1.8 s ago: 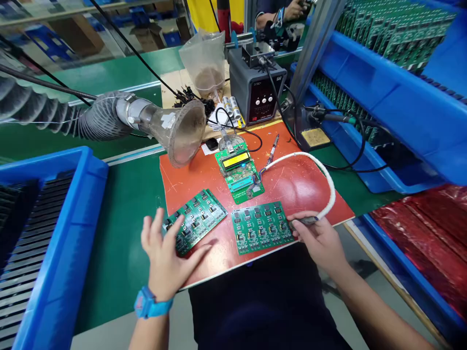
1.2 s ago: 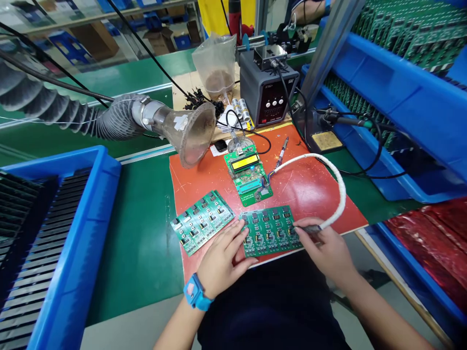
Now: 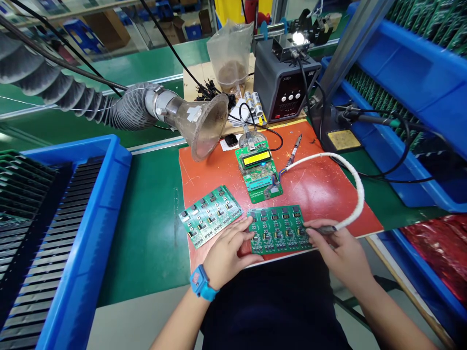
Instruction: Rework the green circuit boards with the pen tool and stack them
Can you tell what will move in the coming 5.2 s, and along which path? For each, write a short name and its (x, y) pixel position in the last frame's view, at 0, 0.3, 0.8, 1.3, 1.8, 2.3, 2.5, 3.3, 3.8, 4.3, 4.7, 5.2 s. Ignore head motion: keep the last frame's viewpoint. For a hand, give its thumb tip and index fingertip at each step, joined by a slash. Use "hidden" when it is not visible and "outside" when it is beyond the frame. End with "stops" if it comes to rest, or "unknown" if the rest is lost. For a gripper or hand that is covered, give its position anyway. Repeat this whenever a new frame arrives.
pen tool with white cable: (326, 230) (326, 230) (326, 230) (325, 229) (327, 229) (323, 231) (318, 231) (318, 231) (319, 233) (314, 232) stops
left hand: (261, 260)/(255, 236) (262, 259)/(260, 230) (263, 257)/(264, 233) (262, 256)/(265, 232) (263, 257)/(260, 229) stops
right hand: (309, 230)/(310, 226) (310, 230)/(310, 227) (309, 230)/(309, 227) (309, 230)/(310, 226) (309, 230)/(309, 226) (306, 231)/(306, 227) (301, 232)/(301, 228) (301, 231)/(301, 228) (302, 232)/(302, 230) (299, 232)/(297, 229) stops

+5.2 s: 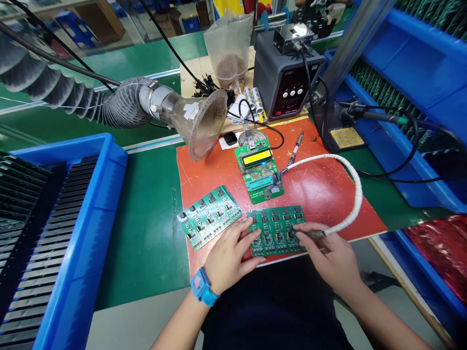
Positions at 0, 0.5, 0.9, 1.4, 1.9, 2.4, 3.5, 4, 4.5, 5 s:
pen tool with white cable: (317, 234) (317, 233) (317, 232) (317, 233) (317, 232) (316, 232) (305, 236) stops
left hand: (263, 258)/(261, 231) (265, 259)/(269, 232) (274, 256)/(280, 231) (273, 254)/(277, 231) (273, 255)/(265, 234) (273, 256)/(266, 233) (274, 255)/(265, 233) (274, 256)/(265, 233) (274, 256)/(261, 227) (273, 257)/(259, 235)
right hand: (300, 233)/(299, 229) (300, 233)/(299, 229) (301, 233)/(299, 229) (300, 233)/(300, 229) (300, 233)/(300, 230) (299, 231)/(299, 228) (288, 234)/(287, 231) stops

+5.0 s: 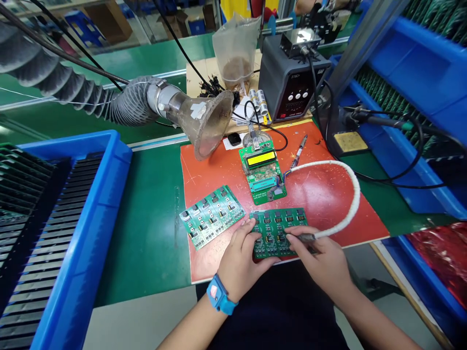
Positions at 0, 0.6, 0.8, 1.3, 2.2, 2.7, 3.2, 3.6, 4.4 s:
left hand: (275, 258)/(262, 236) (275, 260)/(263, 225) (277, 259)/(267, 227) (283, 254)/(268, 219) stops
right hand: (291, 236)/(290, 234) (291, 235)/(290, 235) (291, 236)/(290, 233) (295, 230)/(292, 225) (294, 231)/(292, 229) stops

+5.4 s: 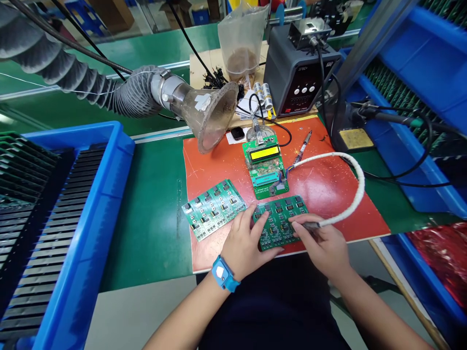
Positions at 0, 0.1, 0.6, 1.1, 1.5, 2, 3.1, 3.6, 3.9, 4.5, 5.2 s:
pen tool with white cable: (312, 226) (312, 225) (312, 225) (311, 224) (312, 225) (311, 225) (311, 225) (312, 225) (300, 226) (295, 227) (296, 228)
right hand: (296, 224)/(294, 223) (295, 223)/(293, 222) (297, 225)/(294, 223) (297, 224)/(294, 223) (296, 223)/(294, 223) (296, 223)/(293, 223) (297, 225)/(295, 224) (295, 224)/(292, 221) (284, 227)/(282, 223) stops

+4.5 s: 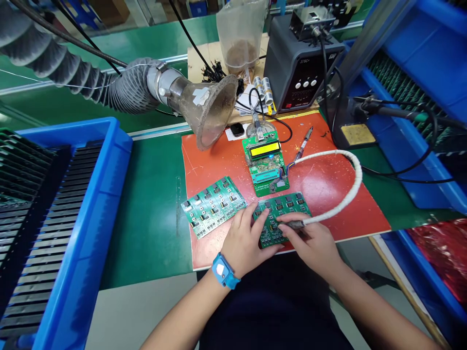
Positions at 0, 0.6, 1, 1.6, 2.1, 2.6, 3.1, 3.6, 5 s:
pen tool with white cable: (296, 225) (296, 225) (296, 225) (297, 225) (297, 225) (297, 225) (297, 224) (300, 225) (285, 229)
right hand: (284, 225)/(281, 222) (283, 224)/(281, 223) (283, 224)/(280, 223) (284, 225)/(281, 224) (284, 225)/(281, 223) (283, 224)/(281, 223) (284, 224)/(282, 223) (284, 224)/(281, 222) (273, 228)/(270, 227)

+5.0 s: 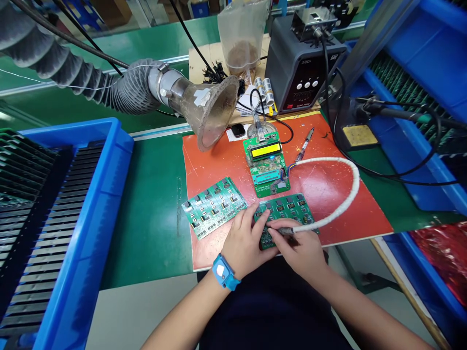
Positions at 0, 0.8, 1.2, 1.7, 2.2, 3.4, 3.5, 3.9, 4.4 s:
pen tool with white cable: (286, 230) (286, 230) (286, 230) (286, 230) (286, 230) (356, 215) (344, 212) (334, 211) (328, 216)
green circuit board: (282, 219) (282, 218) (282, 218) (282, 218) (282, 219) (244, 216) (223, 205) (217, 205) (215, 205)
left hand: (276, 241)/(270, 212) (276, 241)/(270, 213) (277, 241)/(270, 212) (277, 242)/(270, 213) (276, 242)/(270, 213) (244, 242)/(227, 215) (223, 231)/(203, 207) (216, 226)/(199, 205) (212, 224)/(198, 206)
right hand: (273, 229)/(270, 228) (273, 229)/(270, 228) (274, 228)/(270, 228) (273, 228)/(271, 228) (273, 229)/(270, 228) (339, 214)/(338, 208) (331, 209)/(330, 204) (319, 212)/(317, 206) (314, 214)/(313, 211)

